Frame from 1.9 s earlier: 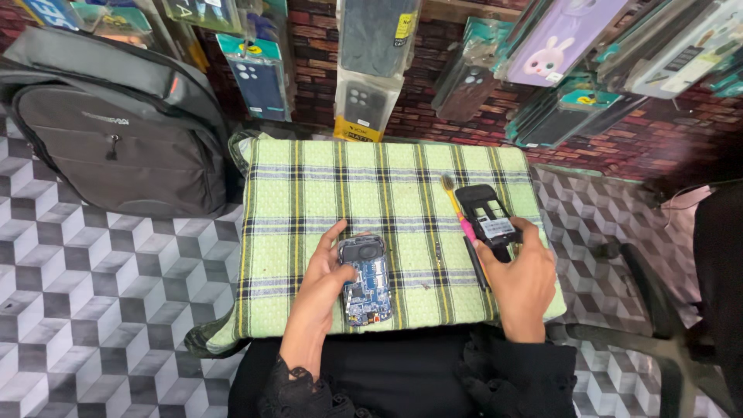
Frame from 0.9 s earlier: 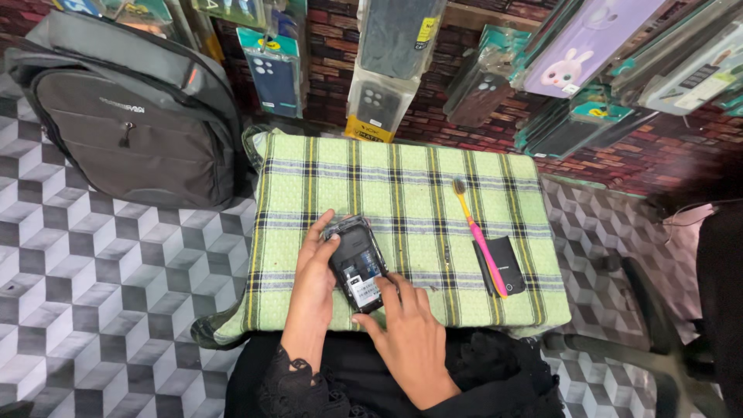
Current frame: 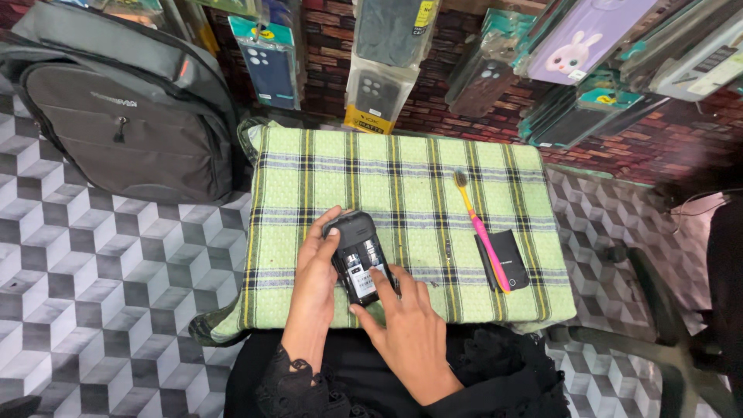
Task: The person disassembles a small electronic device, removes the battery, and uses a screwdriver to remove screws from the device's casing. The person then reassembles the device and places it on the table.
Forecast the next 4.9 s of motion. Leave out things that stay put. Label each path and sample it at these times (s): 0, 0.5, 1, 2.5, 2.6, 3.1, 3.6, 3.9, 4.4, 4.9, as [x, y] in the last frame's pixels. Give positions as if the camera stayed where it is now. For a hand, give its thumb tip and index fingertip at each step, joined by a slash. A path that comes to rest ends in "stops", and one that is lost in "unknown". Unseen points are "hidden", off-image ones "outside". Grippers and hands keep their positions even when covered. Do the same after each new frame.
phone body with blue circuit board: [356, 260] [355, 258] [352, 259] [362, 263] [361, 264] [361, 265] [369, 270] [387, 272] [397, 265] [388, 261]
black phone back housing with white label: [361, 258] [360, 256] [358, 256] [366, 262] [365, 262] [365, 264] [372, 269] [388, 270] [398, 265] [389, 261]
green and black screwdriver: hidden hidden hidden [417, 284] [417, 282] [409, 283] [411, 275] [431, 267] [439, 277] [435, 273]
left hand: [334, 231]/[341, 209] [332, 230]/[340, 209] [331, 230]/[339, 209] [339, 234]/[346, 209] [339, 233]/[349, 211] [348, 238]/[359, 215] [358, 245]/[363, 219] [382, 259]/[386, 242] [404, 273]/[403, 253] [390, 263]/[387, 244]
right hand: [354, 310]/[376, 270] [357, 307]/[373, 269] [371, 302]/[383, 265] [390, 292]/[395, 259] [388, 290]/[394, 255] [384, 293]/[391, 262] [384, 287]/[387, 260] [405, 266]/[413, 242] [411, 272]/[416, 258] [402, 268]/[413, 233]

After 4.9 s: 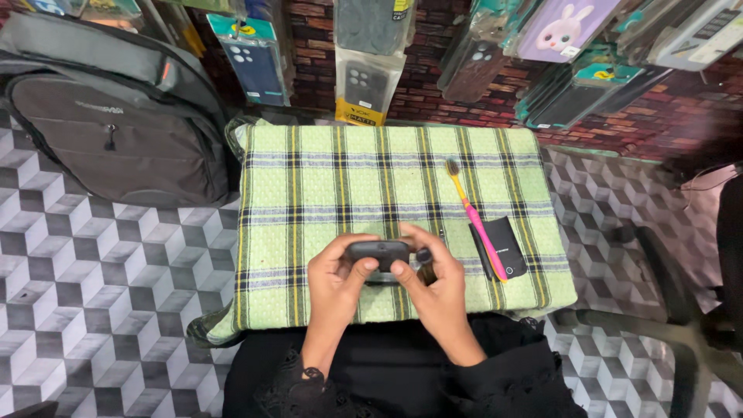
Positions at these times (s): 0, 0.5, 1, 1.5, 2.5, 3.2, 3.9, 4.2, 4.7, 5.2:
phone body with blue circuit board: [377, 255] [336, 242] [374, 216] [360, 211] [342, 206] [292, 216] [287, 220] [288, 220] [342, 225] [362, 234]
black phone back housing with white label: [378, 255] [337, 240] [374, 215] [360, 210] [342, 204] [292, 215] [287, 219] [288, 219] [342, 223] [362, 233]
green and black screwdriver: [426, 266] [409, 276] [434, 268] [419, 261] [438, 249] [439, 230] [444, 228] [438, 228] [452, 223] [446, 224]
left hand: [379, 257]/[375, 238] [287, 225]/[306, 207] [390, 264]/[379, 219] [377, 251]/[374, 226] [340, 233]/[347, 208] [292, 238]/[296, 217] [288, 242]/[291, 224] [290, 241]/[294, 226] [344, 244]/[333, 217] [371, 256]/[375, 225]
right hand: [391, 261]/[403, 225] [378, 274]/[385, 274] [397, 262]/[398, 262] [398, 256]/[393, 239] [430, 259]/[450, 211] [419, 238]/[462, 215] [425, 228]/[474, 215] [421, 229]/[465, 210] [446, 221]/[502, 201] [436, 224]/[490, 204]

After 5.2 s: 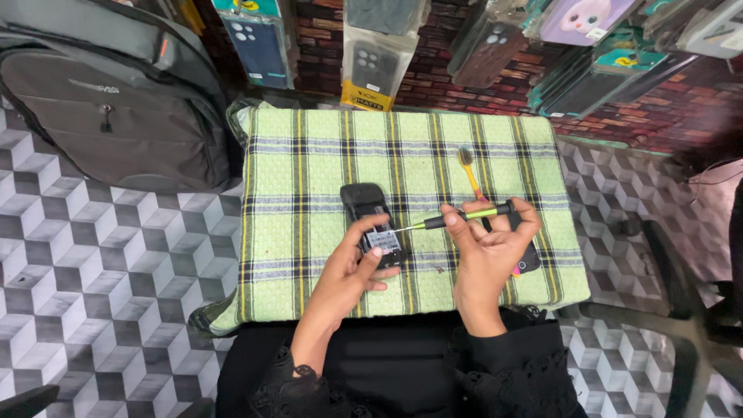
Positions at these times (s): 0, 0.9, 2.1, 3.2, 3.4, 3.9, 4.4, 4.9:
green and black screwdriver: [460, 217] [454, 219] [457, 221] [453, 224] [452, 226] stops
left hand: [381, 248]/[385, 217] [388, 249]/[392, 247] [388, 250]/[393, 248] [398, 258]/[396, 253] stops
right hand: [450, 216]/[507, 197] [443, 219]/[500, 198] [445, 221]/[503, 196] [441, 228]/[497, 196] [441, 233]/[496, 200] [440, 240]/[489, 211] [452, 236]/[506, 205] [449, 239]/[499, 205]

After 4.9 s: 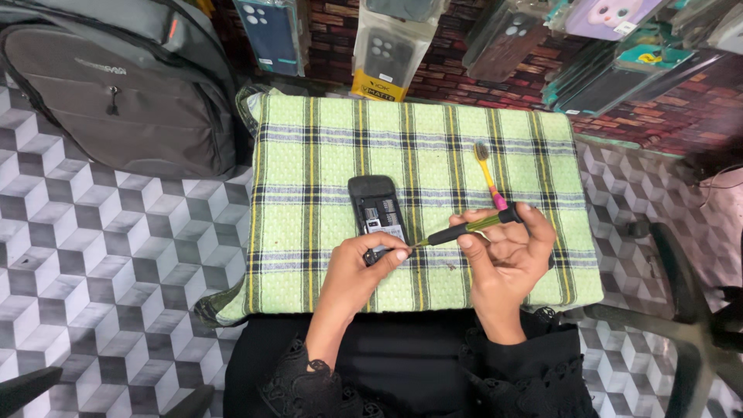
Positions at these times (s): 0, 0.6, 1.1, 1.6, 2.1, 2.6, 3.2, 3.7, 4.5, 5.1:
green and black screwdriver: [467, 228] [471, 230] [476, 228] [481, 228] [475, 230] [471, 232] [472, 232] [456, 238] [436, 244] [431, 244]
left hand: [409, 253]/[409, 249] [412, 255]/[411, 252] [409, 255]/[411, 244] [410, 252]/[413, 249] [411, 253]/[414, 250] [411, 254]/[414, 250] [407, 246]/[414, 238] [378, 233]/[334, 202] [377, 230]/[378, 208] [379, 232]/[374, 207]
right hand: [464, 236]/[518, 203] [469, 238]/[523, 206] [473, 235]/[531, 202] [480, 233]/[540, 209] [473, 235]/[532, 207] [469, 241]/[522, 207] [473, 237]/[525, 205] [450, 245]/[502, 224] [432, 252]/[476, 232] [428, 255]/[469, 234]

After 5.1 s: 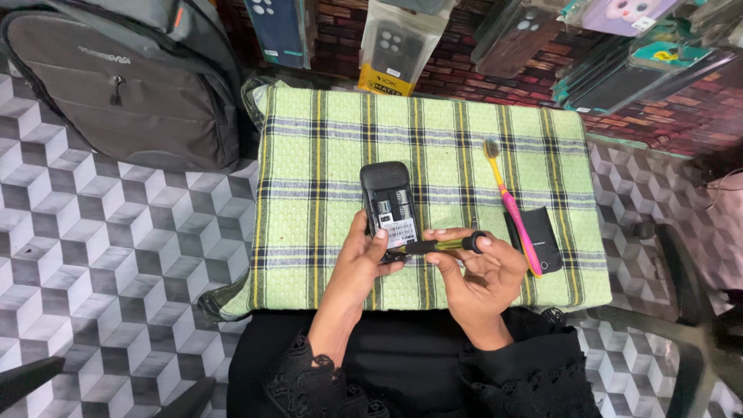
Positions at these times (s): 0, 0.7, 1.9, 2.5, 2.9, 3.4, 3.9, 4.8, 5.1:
green and black screwdriver: [439, 245] [435, 246] [425, 255] [424, 248] [429, 249] [425, 250] [422, 260] [417, 252] [417, 254]
right hand: [435, 256]/[478, 236] [428, 260]/[471, 235] [419, 264]/[454, 250] [419, 270]/[455, 240] [415, 255]/[462, 234] [417, 264]/[460, 253] [398, 264]/[452, 251] [406, 257]/[445, 238] [407, 261]/[442, 243]

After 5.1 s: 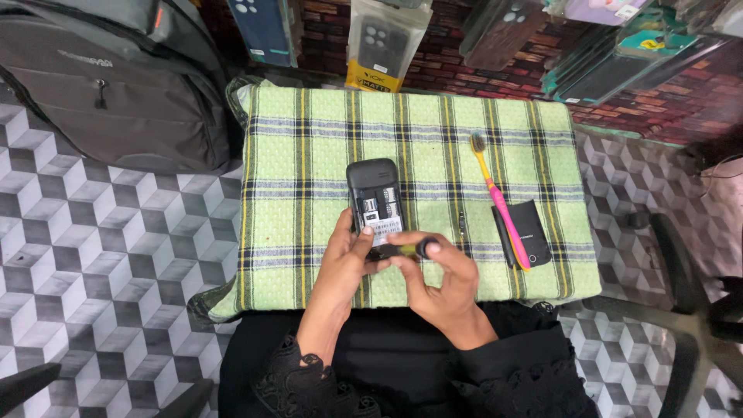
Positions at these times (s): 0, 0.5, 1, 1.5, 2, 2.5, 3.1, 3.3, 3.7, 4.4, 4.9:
green and black screwdriver: [405, 250] [403, 247] [402, 256] [400, 256] [409, 243] [474, 219] [435, 238] [456, 234] [474, 216] [474, 216] [468, 223]
left hand: [370, 227]/[373, 206] [368, 226]/[372, 206] [368, 228]/[368, 206] [368, 226]/[370, 206] [367, 228]/[369, 206] [369, 226]/[367, 205] [370, 224]/[368, 203] [366, 225]/[336, 191] [397, 241]/[406, 225] [402, 246]/[406, 243] [400, 243]/[403, 241]
right hand: [396, 257]/[428, 238] [404, 263]/[433, 253] [381, 259]/[430, 250] [382, 256]/[427, 245] [408, 260]/[438, 248] [456, 223]/[521, 200] [421, 245]/[452, 218] [438, 242]/[488, 215] [463, 219]/[528, 197] [461, 219]/[528, 195] [449, 229]/[512, 210]

